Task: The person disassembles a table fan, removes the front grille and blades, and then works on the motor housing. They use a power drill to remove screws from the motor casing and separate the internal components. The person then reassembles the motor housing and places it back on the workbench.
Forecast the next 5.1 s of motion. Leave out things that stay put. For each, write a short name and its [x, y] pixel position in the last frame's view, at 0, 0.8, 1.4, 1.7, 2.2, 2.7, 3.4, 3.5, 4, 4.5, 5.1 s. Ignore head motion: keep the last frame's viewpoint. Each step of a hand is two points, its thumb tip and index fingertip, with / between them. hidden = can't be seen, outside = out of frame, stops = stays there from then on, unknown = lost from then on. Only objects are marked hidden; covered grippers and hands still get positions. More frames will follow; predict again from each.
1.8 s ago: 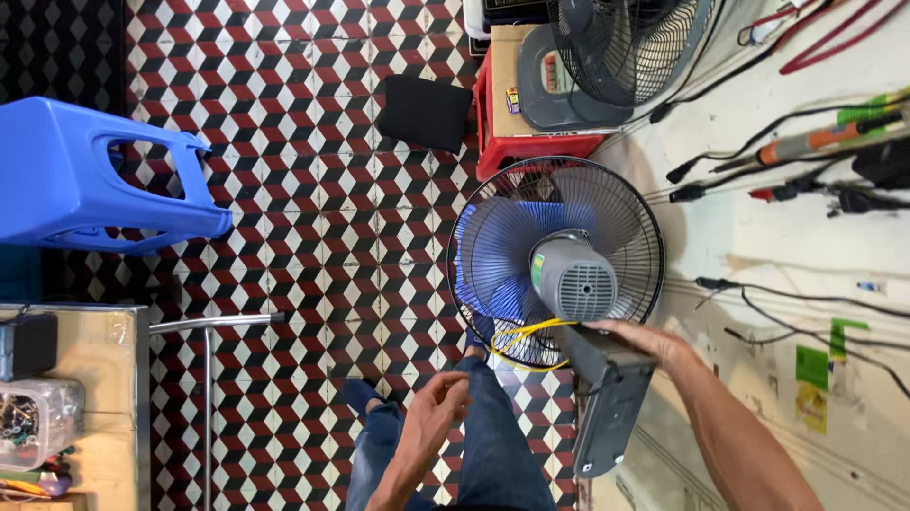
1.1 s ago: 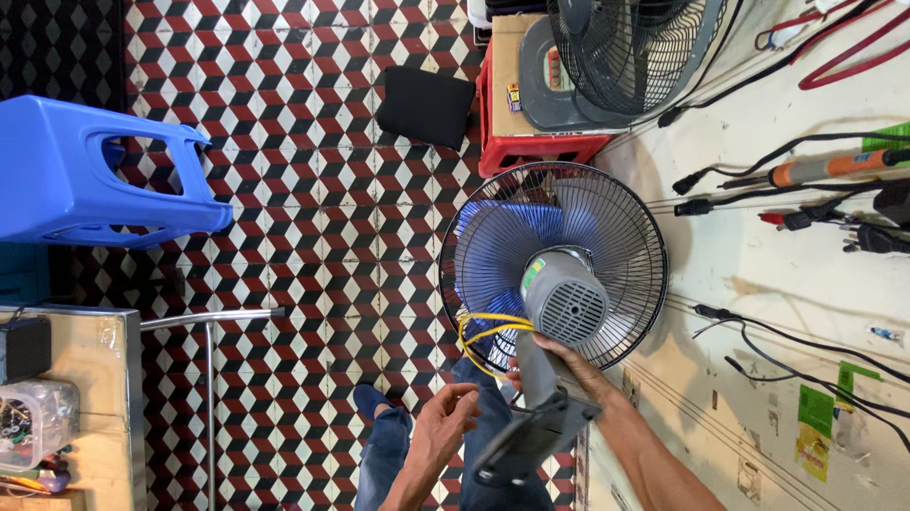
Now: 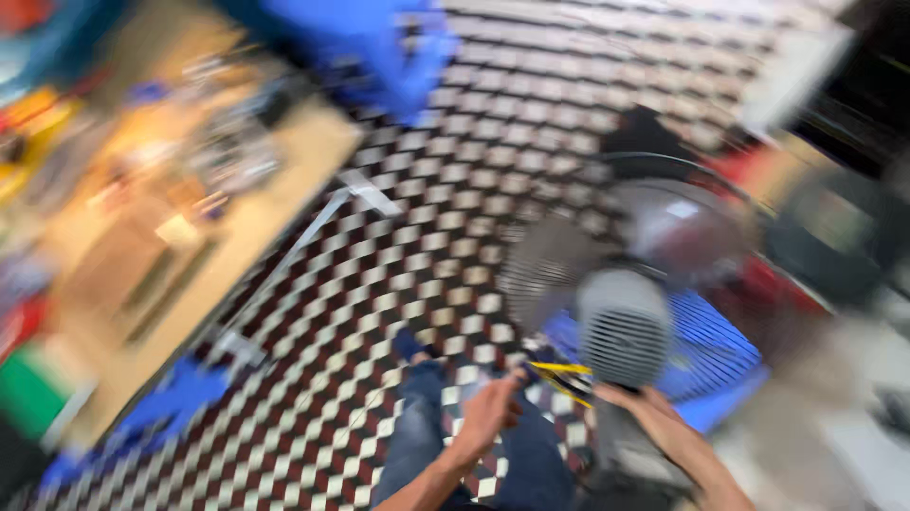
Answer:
grey fan motor and mount with yellow cord: [628, 369] [183, 264] [47, 206] [74, 180] [15, 175] outside outside outside outside outside [15, 173]
front fan grille with grey rim and badge: [633, 263] [69, 254] outside [18, 251] outside outside outside outside outside outside outside
translucent three-blade fan propeller: [626, 270] [79, 255] outside [21, 249] outside outside outside outside outside outside [5, 250]
black wire rear fan grille: [630, 281] [89, 257] outside [24, 247] outside outside outside outside outside outside [3, 242]
left hand: [512, 379]/[517, 399] [146, 371]/[198, 361] [52, 284]/[93, 307] [103, 252]/[117, 287] outside outside outside outside outside [21, 342]/[7, 373] outside/[54, 329]
right hand: [603, 392]/[605, 379] [172, 289]/[196, 279] [56, 220]/[84, 224] [78, 186]/[110, 189] [58, 180]/[89, 189] outside [32, 171]/outside [35, 169]/outside [83, 169]/[19, 93] [42, 159]/outside [67, 207]/[6, 167]

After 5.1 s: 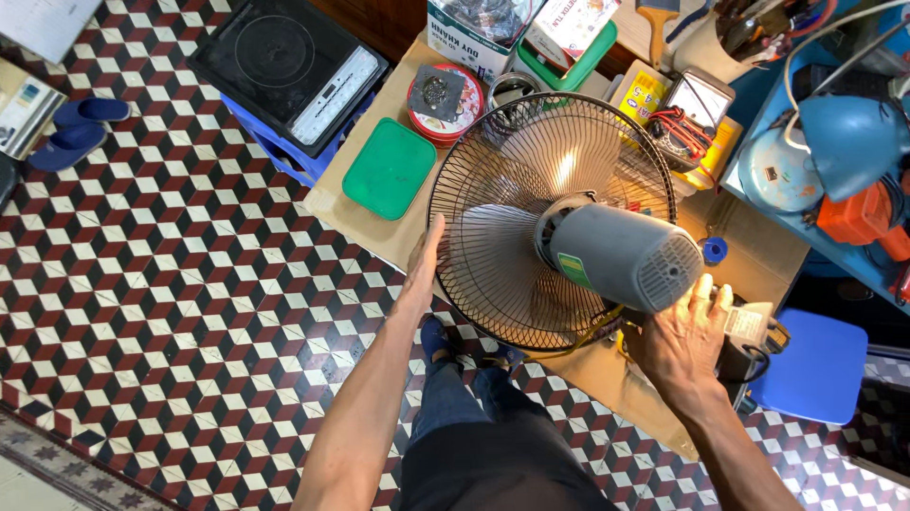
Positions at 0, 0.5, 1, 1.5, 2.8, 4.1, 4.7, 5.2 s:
grey fan motor and mount with yellow cord: [654, 281] [687, 278] [729, 287] [596, 280] [619, 295] [610, 310] [615, 309] [617, 289]
front fan grille with grey rim and badge: [547, 223] [551, 228] [515, 171] [443, 162] [498, 211] [527, 215] stops
translucent three-blade fan propeller: [552, 230] [568, 235] [565, 185] [489, 172] [521, 212] [546, 222] stops
black wire rear fan grille: [562, 230] [582, 234] [623, 192] [540, 183] [555, 220] [570, 232] stops
left hand: [436, 216]/[447, 221] [460, 225]/[483, 235] [492, 223]/[462, 147] [352, 187]/[372, 196] [423, 284]/[443, 280] [414, 273]/[450, 286] [414, 266]/[448, 279] [437, 295]/[463, 313]
right hand: [619, 323]/[659, 270] [650, 303]/[664, 279] [631, 333]/[661, 289] [564, 292]/[558, 284] [591, 273]/[576, 269] [603, 352]/[596, 349] [613, 349]/[604, 348] [653, 321]/[641, 331]

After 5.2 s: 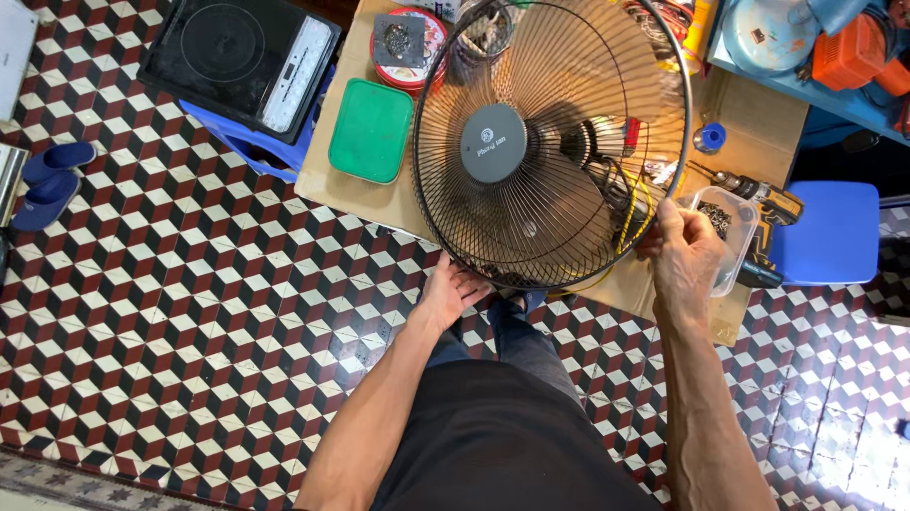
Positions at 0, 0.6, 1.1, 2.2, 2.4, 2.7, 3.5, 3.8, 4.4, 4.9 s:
grey fan motor and mount with yellow cord: [626, 185] [612, 181] [623, 204] [614, 188] [622, 186] [618, 183] [639, 192] [634, 202] [630, 216] [612, 210]
front fan grille with grey rim and badge: [519, 142] [516, 145] [517, 142] [514, 134] [517, 136] [515, 136] [521, 155] [518, 150] [503, 163] [496, 187]
translucent three-blade fan propeller: [540, 142] [536, 144] [535, 142] [530, 134] [533, 135] [530, 135] [528, 152] [519, 150] [518, 163] [511, 178]
black wire rear fan grille: [569, 142] [561, 137] [553, 135] [546, 130] [549, 132] [545, 132] [537, 147] [527, 153] [533, 167] [534, 172]
left hand: [449, 241]/[477, 254] [497, 278]/[526, 288] [527, 288]/[552, 295] [626, 267]/[606, 153] [645, 261]/[609, 149] [637, 247]/[607, 147] [672, 47]/[671, 18] [666, 67]/[657, 59] [674, 85]/[658, 64] [673, 86]/[635, 86]
right hand: [670, 201]/[659, 216] [660, 212]/[659, 206] [648, 243]/[652, 233] [641, 196]/[659, 216] [643, 195]/[664, 217] [639, 191]/[656, 216] [655, 215]/[642, 218] [646, 221]/[638, 214] [659, 222]/[648, 227] [649, 221]/[635, 240]

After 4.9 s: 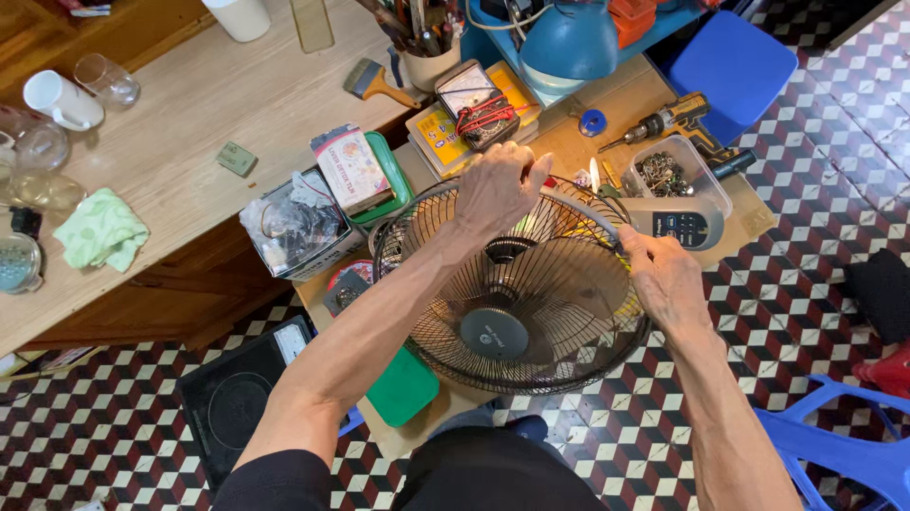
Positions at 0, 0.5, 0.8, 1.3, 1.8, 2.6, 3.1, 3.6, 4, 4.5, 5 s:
front fan grille with grey rim and badge: [503, 309] [501, 320] [497, 343] [488, 370] [525, 471] outside [891, 501] [890, 483] [890, 483] hidden hidden
translucent three-blade fan propeller: [505, 291] [540, 295] [540, 295] [540, 295] [540, 295] [540, 295] [540, 295] [540, 295] [540, 295] [540, 295] [551, 301]
black wire rear fan grille: [509, 263] [541, 281] stops
left hand: [551, 165]/[526, 181] [523, 195]/[492, 211] [528, 227]/[498, 241] [598, 377]/[556, 383] outside [646, 471]/[608, 434] unknown
right hand: [630, 238]/[631, 249] [647, 257]/[640, 255] [669, 334]/[639, 335] [645, 420]/[625, 425] outside outside outside outside [833, 471]/[822, 467] [598, 346]/[592, 354] [545, 315]/[562, 328]

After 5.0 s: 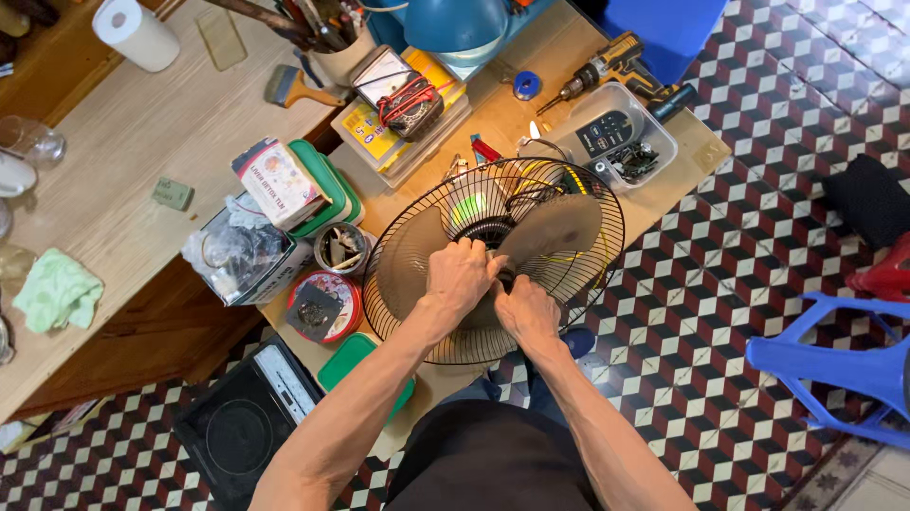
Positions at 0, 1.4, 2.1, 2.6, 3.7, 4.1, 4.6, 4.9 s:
black round blade cap: [505, 278] [500, 290] [499, 293] [483, 323] [368, 374] stops
left hand: [503, 260]/[477, 260] [495, 273]/[476, 275] [476, 307]/[470, 293] [478, 312]/[482, 305] [506, 296]/[487, 250] [499, 293]/[485, 253] [496, 290]/[486, 259] [498, 288]/[491, 260]
right hand: [495, 282]/[517, 292] [504, 316]/[505, 295] [523, 285]/[491, 308] [501, 299]/[491, 294] [533, 304]/[538, 293] [536, 328]/[538, 318] [533, 284]/[534, 275] [515, 286]/[515, 272]

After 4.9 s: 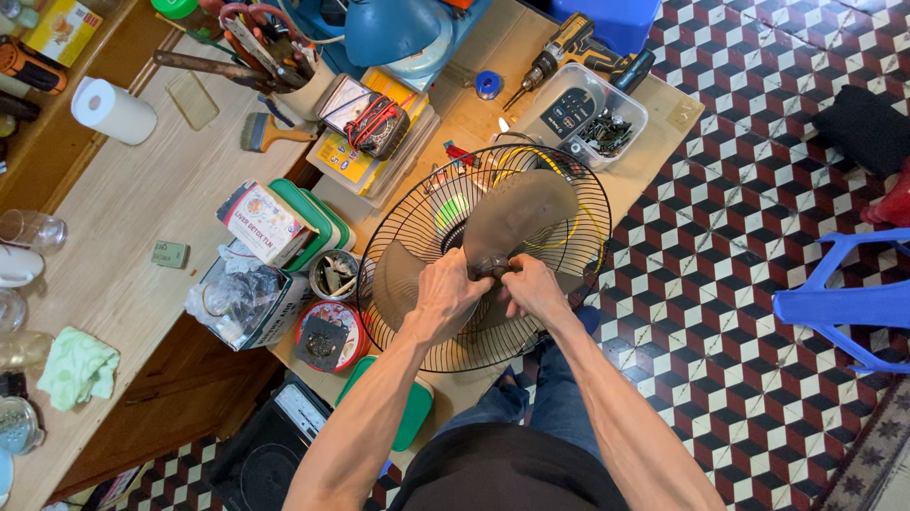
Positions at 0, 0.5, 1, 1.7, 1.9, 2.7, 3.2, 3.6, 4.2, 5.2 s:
translucent three-blade fan propeller: [486, 264] [492, 274] [496, 319] [310, 373] [305, 378] [246, 374] [578, 264] outside outside outside
black wire rear fan grille: [481, 253] [484, 258] [478, 264] [477, 274] [474, 270] [557, 264] [876, 415] outside outside outside
grey plastic locking ring: hidden hidden hidden [484, 294] [496, 321] [566, 332] [813, 465] outside outside outside
left hand: [489, 281]/[478, 255] [496, 289]/[480, 260] [495, 337]/[487, 303] [313, 393]/[287, 366] [305, 397]/[285, 369] [239, 386]/[232, 382] [544, 263]/[541, 268] outside outside outside
right hand: [508, 277]/[507, 264] [597, 274]/[606, 260] [572, 280]/[567, 279] [589, 310]/[579, 295] [586, 325]/[576, 310] [685, 368]/[676, 344] outside outside outside outside

